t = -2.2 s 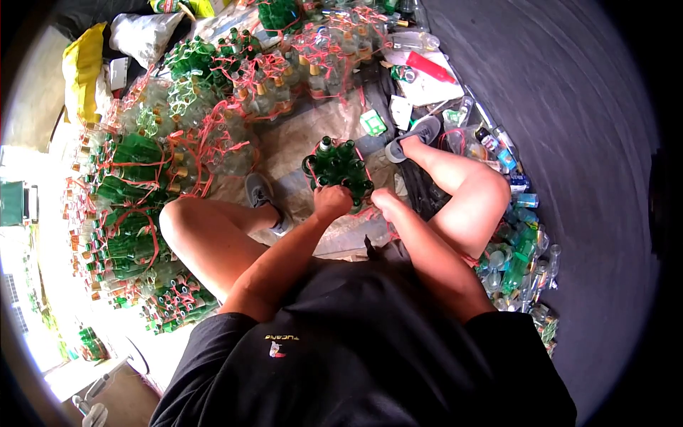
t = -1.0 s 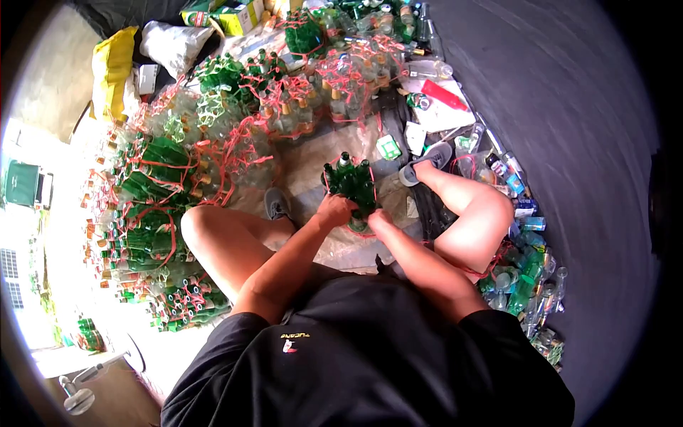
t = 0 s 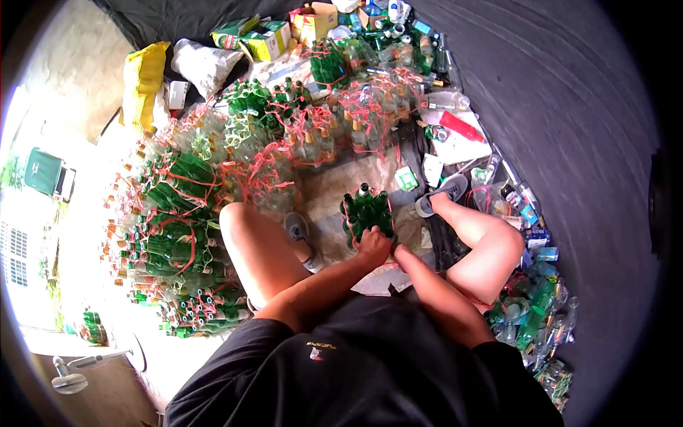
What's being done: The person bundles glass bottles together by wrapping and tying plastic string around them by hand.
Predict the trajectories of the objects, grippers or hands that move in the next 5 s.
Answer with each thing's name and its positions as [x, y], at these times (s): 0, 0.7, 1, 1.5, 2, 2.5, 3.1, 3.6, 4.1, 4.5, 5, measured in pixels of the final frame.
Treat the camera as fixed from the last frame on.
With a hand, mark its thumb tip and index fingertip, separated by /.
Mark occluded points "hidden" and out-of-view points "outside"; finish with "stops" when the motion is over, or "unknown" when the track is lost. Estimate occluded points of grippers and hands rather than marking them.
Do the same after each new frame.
red plastic string: [393, 237] [392, 232] [388, 262] [385, 262] [385, 264] [382, 260] [382, 239] [376, 236] [381, 238] [382, 239] [427, 270]
left hand: [384, 248]/[380, 248] [384, 247]/[380, 245] [386, 246]/[383, 239] [386, 243]/[380, 239] [385, 239]/[380, 236] [377, 237]/[375, 234] [376, 232]/[374, 229] [365, 225]/[365, 222] [367, 218]/[367, 219] [369, 215]/[368, 215] [375, 217]/[380, 216]
right hand: [384, 246]/[381, 249] [392, 235]/[392, 237] [392, 238]/[392, 239] [393, 238]/[393, 239] [393, 246]/[393, 245] [398, 252]/[397, 249] [396, 245]/[395, 245] [393, 245]/[393, 245] [399, 245]/[400, 246] [399, 248]/[399, 248] [394, 255]/[392, 255]

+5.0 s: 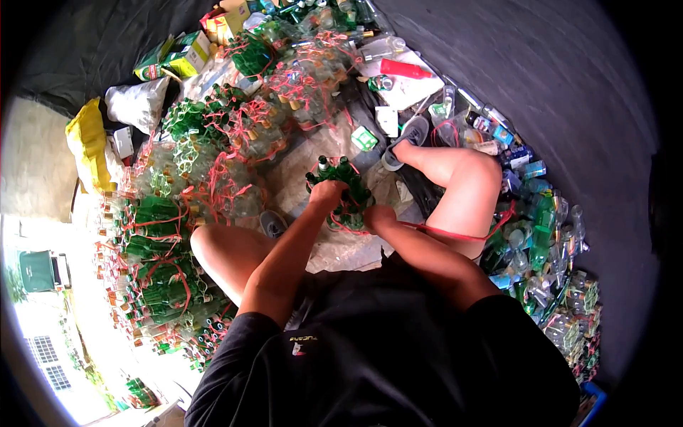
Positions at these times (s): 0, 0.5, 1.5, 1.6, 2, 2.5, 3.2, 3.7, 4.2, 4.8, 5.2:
bundle of green glass bottles: [343, 190] [342, 188] [339, 193] [339, 192] [338, 194] [329, 194] [328, 195] [324, 198] [330, 195] stops
red plastic string: [411, 226] [412, 227] [427, 226] [428, 225] [445, 234] [428, 229] [340, 218] [355, 205] [350, 209] [346, 212] [348, 216]
left hand: [339, 190]/[344, 188] [342, 188]/[341, 187] [355, 219]/[341, 212] [355, 219]/[343, 212] [355, 221]/[345, 209] [318, 219]/[323, 210] [333, 214]/[326, 206] [318, 221]/[321, 208] [300, 216]/[299, 218] [309, 206]/[311, 209] [309, 210]/[310, 212]
right hand: [373, 222]/[371, 221] [369, 221]/[370, 223] [378, 220]/[378, 221] [380, 220]/[381, 221] [383, 227]/[382, 223] [367, 231]/[361, 228] [351, 217]/[350, 220] [360, 211]/[362, 213] [358, 208]/[353, 206] stops

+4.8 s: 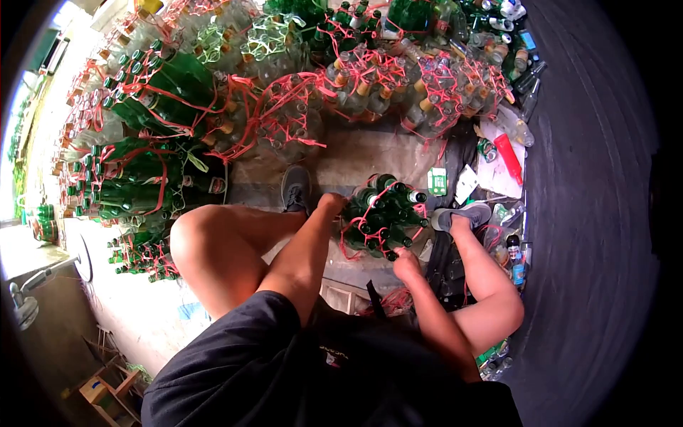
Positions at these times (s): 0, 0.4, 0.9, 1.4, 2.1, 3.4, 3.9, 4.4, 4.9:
bundle of green glass bottles: [382, 216] [382, 216] [382, 216] [386, 215] [391, 219] [390, 217] [385, 216] [393, 227] [392, 230]
red plastic string: [386, 248] [384, 251] [393, 247] [403, 245] [414, 239] [524, 315] [537, 304] [431, 273] [407, 263]
left hand: [349, 200]/[347, 203] [343, 200]/[340, 201] [387, 213]/[383, 212] [395, 253]/[391, 255] [398, 254]/[392, 249] [395, 249]/[392, 246] [393, 246]/[388, 243] [397, 257]/[397, 250] [411, 253]/[409, 249]
right hand: [399, 260]/[393, 250] [397, 257]/[393, 249] [397, 254]/[396, 251] [402, 255]/[400, 256] [404, 254]/[403, 253] [586, 338]/[581, 336] unknown

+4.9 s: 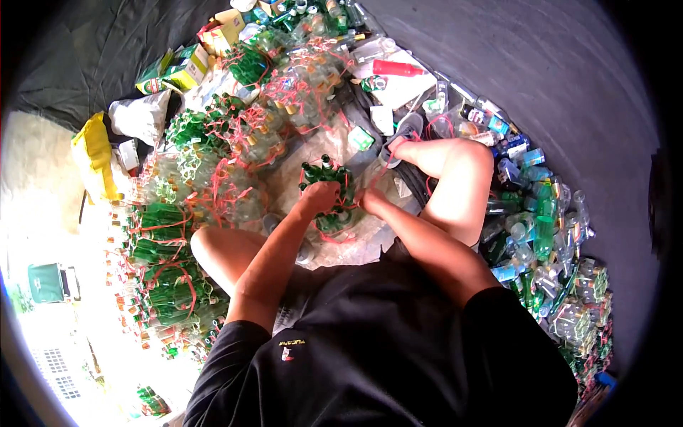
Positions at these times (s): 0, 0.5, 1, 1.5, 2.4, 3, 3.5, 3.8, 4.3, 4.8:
red plastic string: [353, 204] [346, 204] [343, 203] [336, 202] [333, 205] [343, 208] [353, 204] [354, 201] [369, 174] [351, 187]
left hand: [336, 194]/[336, 194] [335, 188]/[338, 187] [332, 187]/[335, 188] [319, 200]/[318, 195] [316, 196]/[317, 195] [316, 193]/[319, 191] [346, 210]/[341, 204] [344, 213]/[340, 206] [341, 213]/[338, 207] [338, 210]/[335, 206]
right hand: [360, 200]/[358, 201] [358, 201]/[355, 200] [351, 208]/[347, 206] [348, 205]/[351, 204] [344, 205]/[345, 203] [352, 212]/[355, 209] [360, 201]/[362, 205] [365, 192]/[366, 198] [335, 184]/[338, 184] [348, 190]/[358, 193]

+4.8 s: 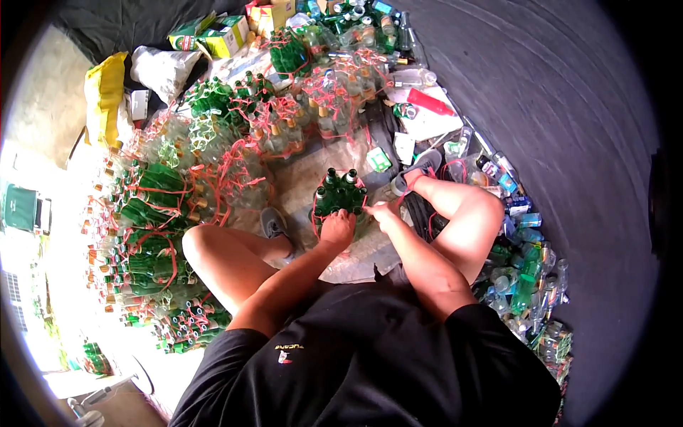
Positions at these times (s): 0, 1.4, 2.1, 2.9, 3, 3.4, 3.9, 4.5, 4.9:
red plastic string: [365, 205] [396, 221] [404, 208] [395, 215] [349, 216] [345, 212] stops
left hand: [350, 225]/[348, 220] [356, 226]/[352, 225] [346, 218]/[340, 217] [350, 218]/[344, 212] [351, 215]/[345, 210] [335, 201]/[335, 197] [338, 188]/[339, 187] [337, 187]/[336, 186] [342, 178]/[337, 180]
right hand: [361, 207]/[370, 213] [357, 224]/[358, 224] [358, 222]/[355, 218] [354, 221]/[357, 225] [354, 219]/[357, 223] [354, 218]/[357, 222] [353, 219]/[357, 223] [353, 219]/[355, 223] [354, 224]/[353, 224]

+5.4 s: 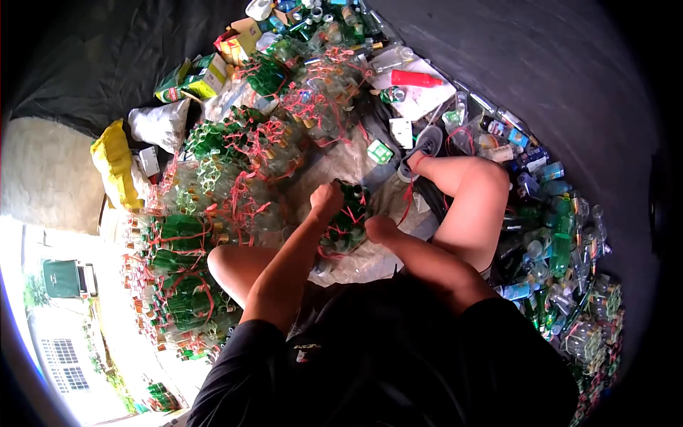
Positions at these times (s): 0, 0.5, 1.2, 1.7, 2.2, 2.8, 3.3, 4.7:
bundle of green glass bottles: [343, 217] [337, 216] [334, 219] [330, 220] [332, 230] [328, 230] [329, 231] [336, 228]
red plastic string: [355, 219] [407, 214] [362, 208] [365, 207] [397, 216] [407, 209] [406, 208] [405, 215]
left hand: [339, 194]/[335, 193] [354, 223]/[351, 219] [349, 220]/[352, 220] [340, 224]/[342, 222] [335, 236]/[333, 235] [357, 233]/[357, 235] [361, 229]/[361, 231] [354, 236]/[355, 234]
right hand: [372, 233]/[373, 233] [373, 230]/[376, 231] [362, 210]/[367, 212] [372, 211]/[371, 214] [351, 228]/[359, 231] [374, 230]/[375, 227] stops

